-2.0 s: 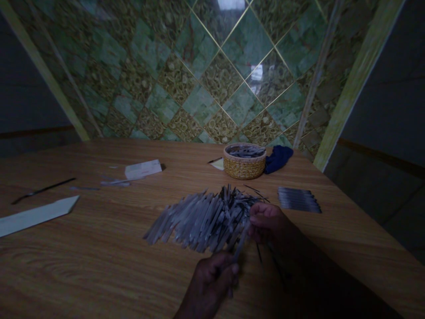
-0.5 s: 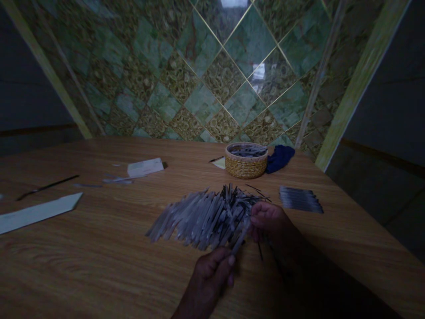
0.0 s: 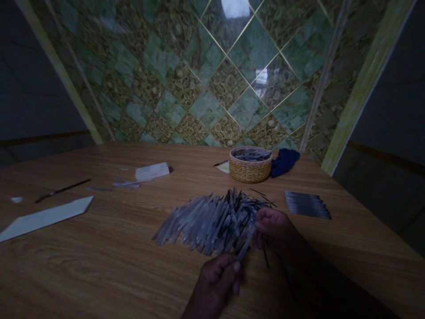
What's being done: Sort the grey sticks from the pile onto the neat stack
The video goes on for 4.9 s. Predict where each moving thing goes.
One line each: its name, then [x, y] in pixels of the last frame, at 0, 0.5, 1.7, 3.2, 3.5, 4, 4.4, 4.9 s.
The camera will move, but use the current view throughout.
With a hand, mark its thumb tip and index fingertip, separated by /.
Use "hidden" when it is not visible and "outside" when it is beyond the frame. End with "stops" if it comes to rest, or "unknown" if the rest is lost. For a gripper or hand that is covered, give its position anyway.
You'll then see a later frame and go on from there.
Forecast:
grey stick: [245, 247] [245, 248] [221, 271] [220, 267] [226, 262] [237, 256] stops
left hand: [239, 263]/[237, 288] [240, 262]/[238, 286] [227, 249]/[232, 259] [226, 247]/[229, 256] [231, 252]/[233, 265] [237, 260]/[238, 276] stops
right hand: [254, 224]/[258, 223] [255, 225]/[258, 224] [252, 228]/[257, 229] [245, 264]/[241, 268] [254, 228]/[252, 227] [255, 225]/[249, 223] [255, 227]/[249, 226] [254, 229]/[248, 228]

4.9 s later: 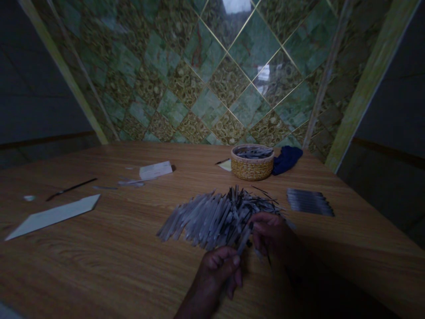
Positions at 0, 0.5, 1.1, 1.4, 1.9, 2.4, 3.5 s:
grey stick: [240, 252] [244, 249] [248, 254] [248, 254] [248, 251] [247, 249] [245, 246]
left hand: [240, 255]/[239, 273] [243, 257]/[241, 275] [245, 263]/[243, 280] [247, 261]/[243, 279] [243, 262]/[242, 276] [243, 261]/[240, 276] [239, 260]/[242, 259]
right hand: [255, 225]/[249, 224] [256, 233]/[253, 232] [262, 238]/[260, 237] [258, 237]/[263, 242] [258, 232]/[261, 235] [257, 232]/[261, 236] [252, 230]/[261, 240]

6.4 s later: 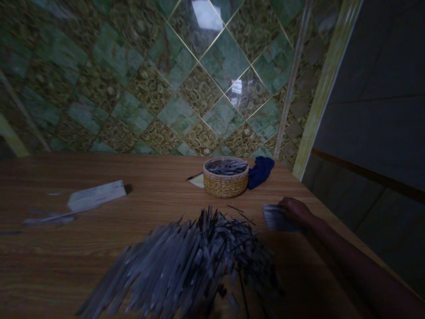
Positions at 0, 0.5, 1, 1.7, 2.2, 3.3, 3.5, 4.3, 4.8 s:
grey stick: hidden hidden hidden [208, 318] [213, 312] [202, 309] [191, 309] outside outside
right hand: [284, 211]/[281, 212] [281, 213]/[278, 215] [253, 290]/[253, 299] [224, 315]/[222, 309] [236, 288]/[236, 285] [217, 277]/[220, 277] [215, 295]/[220, 292] [237, 308]/[238, 302] [231, 305]/[231, 306]

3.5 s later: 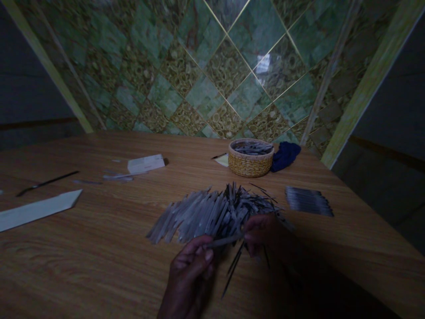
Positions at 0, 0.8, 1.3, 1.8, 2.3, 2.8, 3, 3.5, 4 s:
grey stick: [224, 242] [225, 267] [229, 276] [225, 281] [222, 288] [216, 295] [218, 298] stops
left hand: [215, 252]/[210, 241] [222, 253]/[223, 246] [229, 257]/[230, 248] [228, 254]/[225, 247] [226, 258]/[225, 252] [227, 264]/[227, 257] [231, 271]/[230, 261] [235, 273]/[235, 267] [234, 271]/[234, 270]
right hand: [243, 237]/[245, 238] [257, 254]/[257, 251] [252, 251]/[252, 252] [251, 260]/[252, 258] [241, 272]/[241, 279] [248, 246]/[247, 248] [251, 232]/[252, 236] [244, 240]/[248, 245] [244, 247]/[248, 251]

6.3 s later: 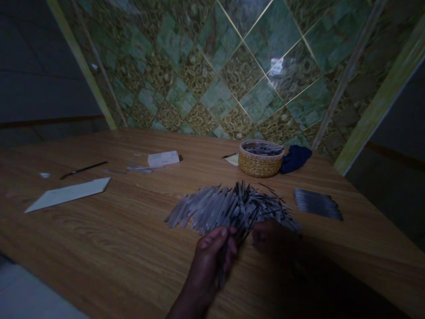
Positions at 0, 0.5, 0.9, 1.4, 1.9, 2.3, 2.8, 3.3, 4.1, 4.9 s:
grey stick: [224, 260] [223, 259] [224, 258] [226, 259] [227, 259] [227, 259] [233, 253] [243, 250] [247, 253] [248, 254]
left hand: [230, 230]/[234, 232] [229, 230]/[233, 231] [231, 230]/[235, 230] [233, 232]/[237, 234] [234, 234]/[238, 236] [234, 234]/[239, 235] [239, 240]/[244, 245] [248, 249]/[252, 258] [253, 253]/[256, 267] [253, 255]/[257, 271]
right hand: [260, 245]/[257, 247] [249, 247]/[249, 247] unknown

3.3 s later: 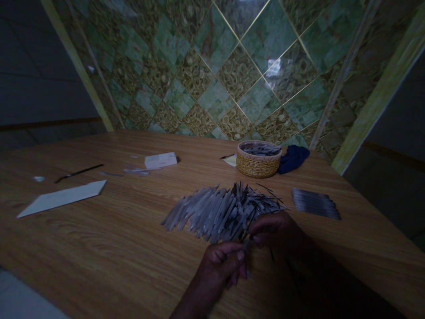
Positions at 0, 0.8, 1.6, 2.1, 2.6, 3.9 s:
left hand: [245, 252]/[250, 260] [250, 256]/[253, 270] [250, 257]/[254, 274] [251, 257]/[254, 275] [250, 256]/[254, 271] [251, 254]/[254, 264]
right hand: [254, 241]/[250, 237] [255, 247]/[253, 249] [256, 250]/[254, 253] [255, 252]/[255, 254] [253, 240]/[263, 252] [253, 245]/[256, 248]

